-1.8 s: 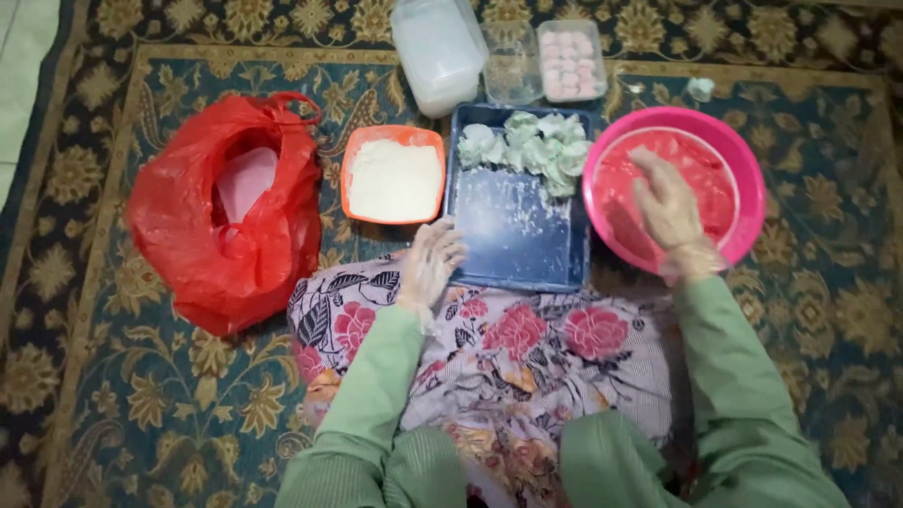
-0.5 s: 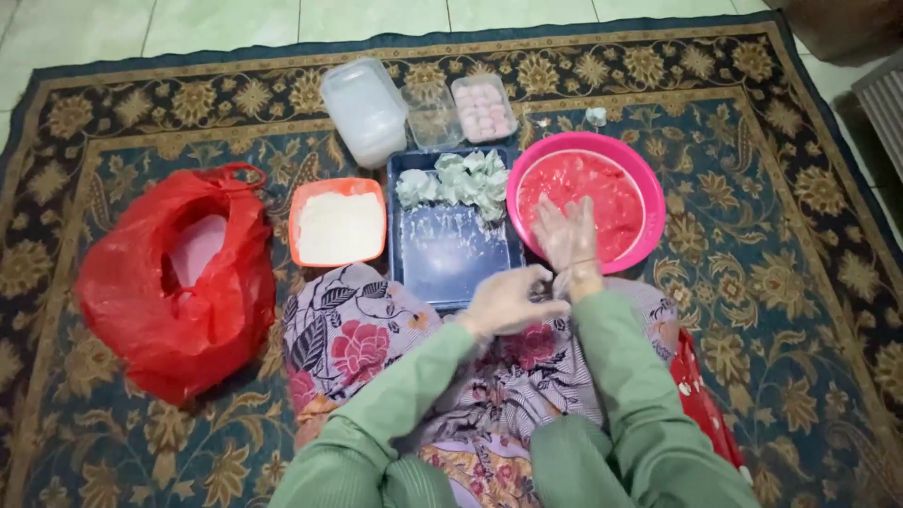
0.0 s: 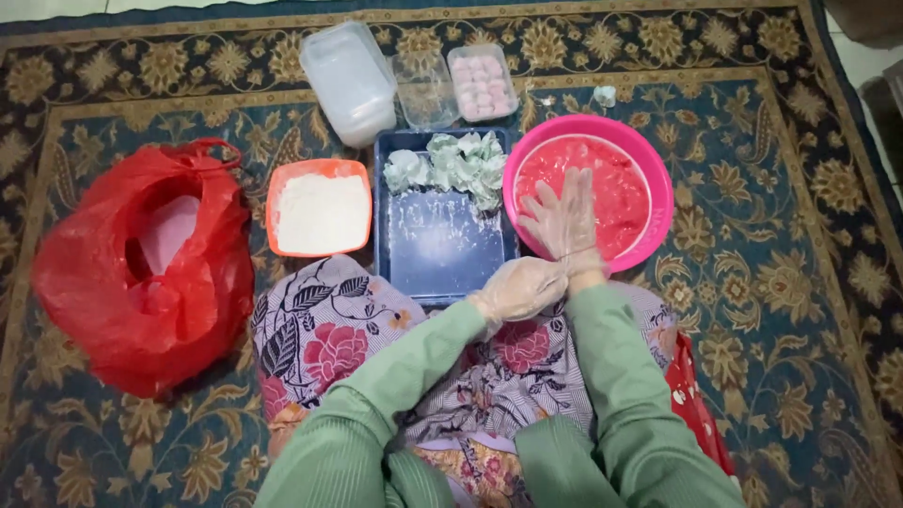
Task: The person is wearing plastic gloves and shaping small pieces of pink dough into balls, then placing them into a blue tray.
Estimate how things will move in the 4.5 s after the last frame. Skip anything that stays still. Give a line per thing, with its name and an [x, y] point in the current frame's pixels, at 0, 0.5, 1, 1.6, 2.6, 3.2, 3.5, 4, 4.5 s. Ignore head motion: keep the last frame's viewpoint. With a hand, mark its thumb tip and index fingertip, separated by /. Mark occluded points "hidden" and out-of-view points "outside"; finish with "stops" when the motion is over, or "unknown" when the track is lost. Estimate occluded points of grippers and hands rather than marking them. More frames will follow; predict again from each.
small piece of pink dough: hidden hidden hidden hidden hidden hidden hidden [577, 188] [625, 149]
left hand: [565, 287]/[561, 283] [579, 256]/[575, 225] [582, 259]/[575, 246] [576, 270]/[567, 257] [542, 254]/[534, 248] [543, 253]/[536, 243] [544, 252]/[536, 243] [543, 250]/[539, 241] [446, 215]/[454, 214]
right hand: [597, 179]/[574, 180] [529, 187]/[532, 174] [505, 205]/[534, 159] [475, 219]/[521, 154] [550, 193]/[548, 182] [570, 194]/[577, 169] [561, 213]/[561, 189] [559, 202]/[569, 189] [654, 142]/[624, 141]

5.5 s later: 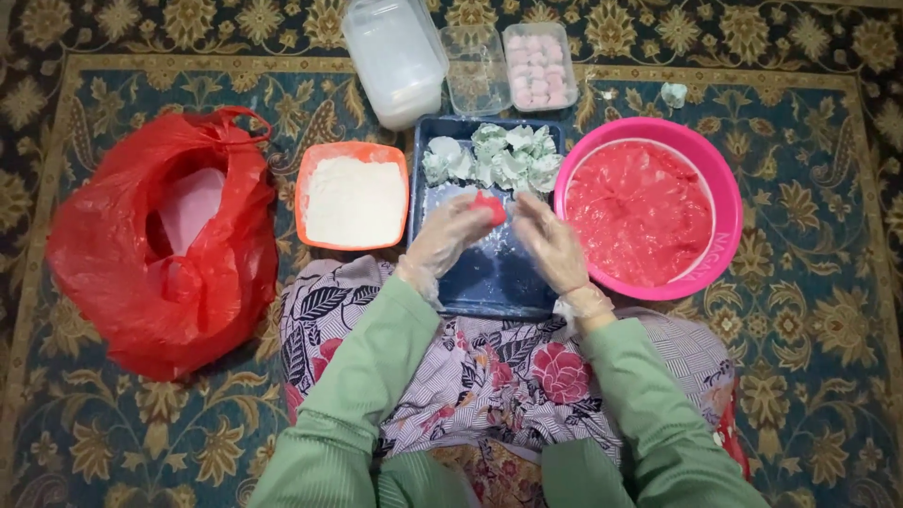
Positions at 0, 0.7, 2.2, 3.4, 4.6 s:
small piece of pink dough: [488, 209] [498, 223] [474, 187] [504, 212] [493, 207]
left hand: [499, 205]/[494, 200] [512, 226]/[507, 226] [471, 182]/[471, 179] [520, 218]/[512, 206] [493, 191]/[501, 195]
right hand: [516, 225]/[518, 194] [504, 233]/[507, 230] [591, 193]/[644, 163] [495, 226]/[504, 208] [488, 232]/[522, 177]

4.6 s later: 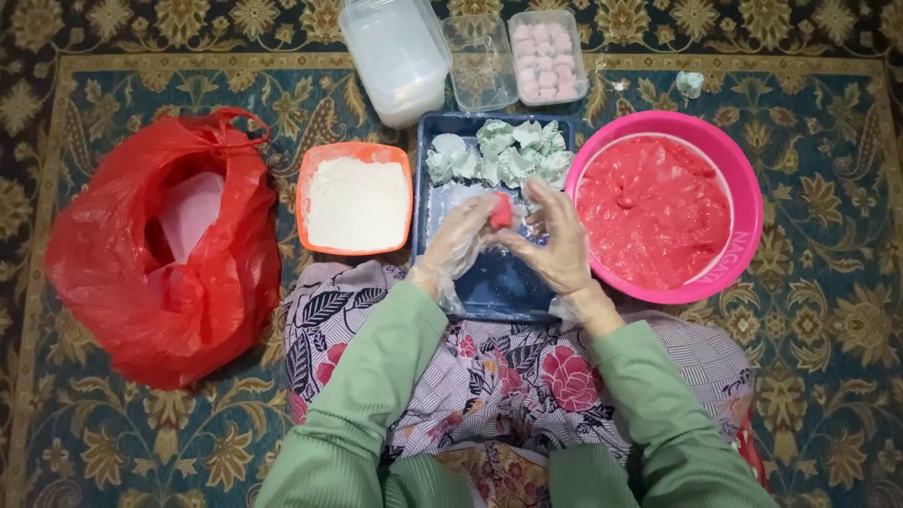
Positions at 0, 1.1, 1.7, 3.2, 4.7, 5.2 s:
small piece of pink dough: [501, 212] [504, 189] [504, 205] [509, 211] [518, 223] [517, 222]
left hand: [501, 196]/[509, 198] [478, 175]/[485, 177] [500, 191]/[504, 195] [511, 198]/[515, 199] [519, 210]/[524, 209] [521, 210]/[524, 209]
right hand: [496, 238]/[532, 180] [531, 207]/[534, 193] [500, 228]/[529, 183] [504, 230]/[540, 185] [519, 218]/[517, 206] [502, 226]/[507, 209]

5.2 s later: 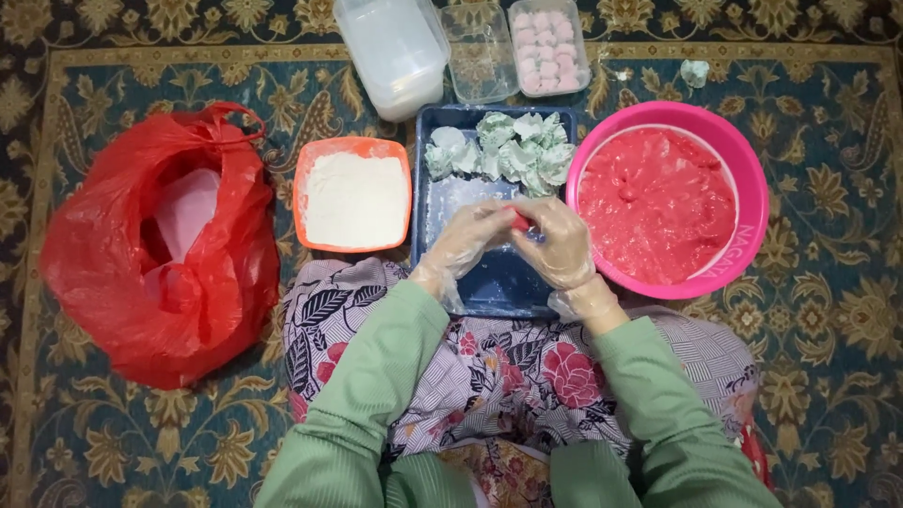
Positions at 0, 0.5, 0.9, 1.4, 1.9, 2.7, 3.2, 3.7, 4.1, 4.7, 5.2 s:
small piece of pink dough: [518, 219] [505, 205] [528, 190] [511, 205] [516, 213] [523, 182] [513, 197] [513, 212] [516, 215] [525, 196] [510, 213]
left hand: [522, 207]/[525, 206] [496, 185]/[497, 189] [502, 192]/[508, 186] [511, 199]/[516, 200] [532, 209]/[522, 211] [503, 194]/[505, 177] [506, 191]/[513, 190] [523, 205]/[517, 210] [528, 206]/[523, 211] [490, 178]/[490, 181] [516, 190]/[519, 197]
right hand: [503, 223]/[508, 206] [514, 217]/[521, 208] [553, 189]/[558, 172] [504, 229]/[531, 183] [508, 220]/[514, 205] [553, 191]/[562, 166] [524, 211]/[533, 184] [504, 223]/[510, 201] [512, 222]/[513, 210] [552, 198]/[561, 192] [520, 219]/[515, 199]

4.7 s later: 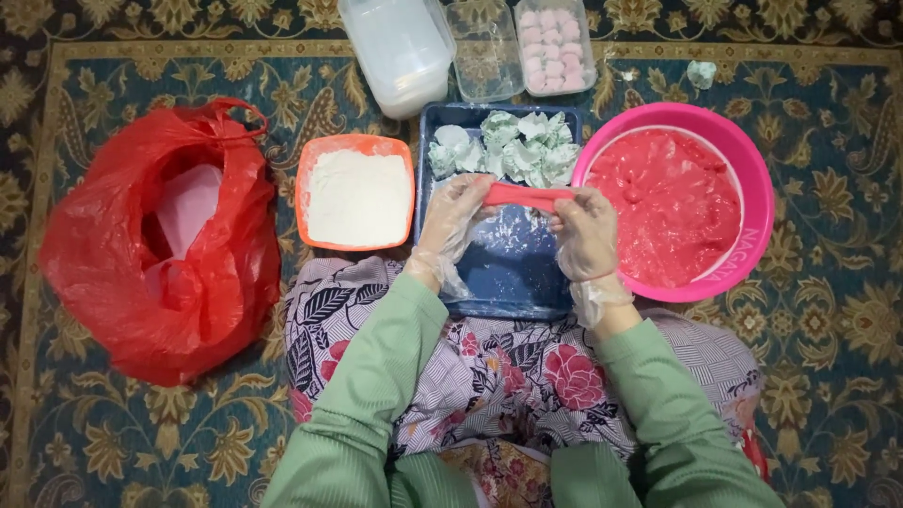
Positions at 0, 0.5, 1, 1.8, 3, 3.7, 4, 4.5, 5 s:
small piece of pink dough: [528, 196] [512, 213] [517, 215] [515, 194] [519, 214] [524, 193] [522, 212] [520, 217] [521, 204]
left hand: [493, 177]/[493, 180] [519, 190]/[522, 197] [531, 211]/[524, 210] [486, 179]/[486, 178] [522, 202]/[519, 205] [500, 184]/[511, 185] [517, 197]/[528, 203] [524, 213]/[519, 214] [495, 184]/[496, 188]
right hand: [555, 198]/[564, 193] [523, 219]/[517, 199] [510, 224]/[512, 203] [534, 201]/[553, 185] [506, 220]/[518, 203] [565, 194]/[571, 164] [511, 222]/[523, 194] [502, 227]/[514, 207] [537, 205]/[555, 191]

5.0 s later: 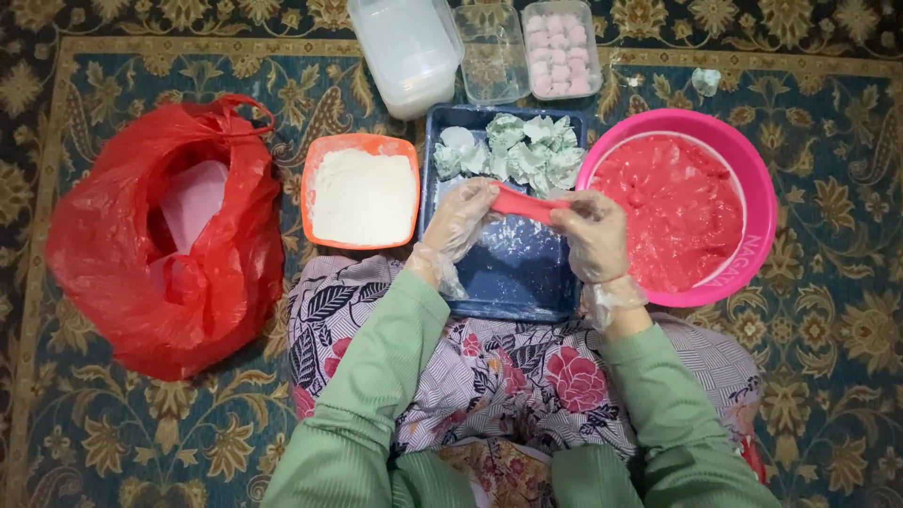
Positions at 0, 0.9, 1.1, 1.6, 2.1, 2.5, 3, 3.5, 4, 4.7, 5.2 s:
left hand: [501, 185]/[502, 189] [519, 200]/[524, 209] [541, 214]/[536, 216] [498, 180]/[496, 177] [513, 190]/[524, 190] [518, 195]/[528, 199] [527, 199]/[519, 203] [505, 182]/[504, 186] [519, 194]/[523, 200] [514, 189]/[507, 194] [516, 190]/[519, 194]
right hand: [543, 207]/[560, 193] [510, 231]/[523, 193] [512, 229]/[516, 209] [513, 223]/[526, 209] [568, 194]/[584, 165] [509, 230]/[538, 180] [515, 220]/[528, 206] [565, 196]/[569, 183] [513, 224]/[529, 192] [518, 223]/[531, 210] [567, 192]/[573, 166]

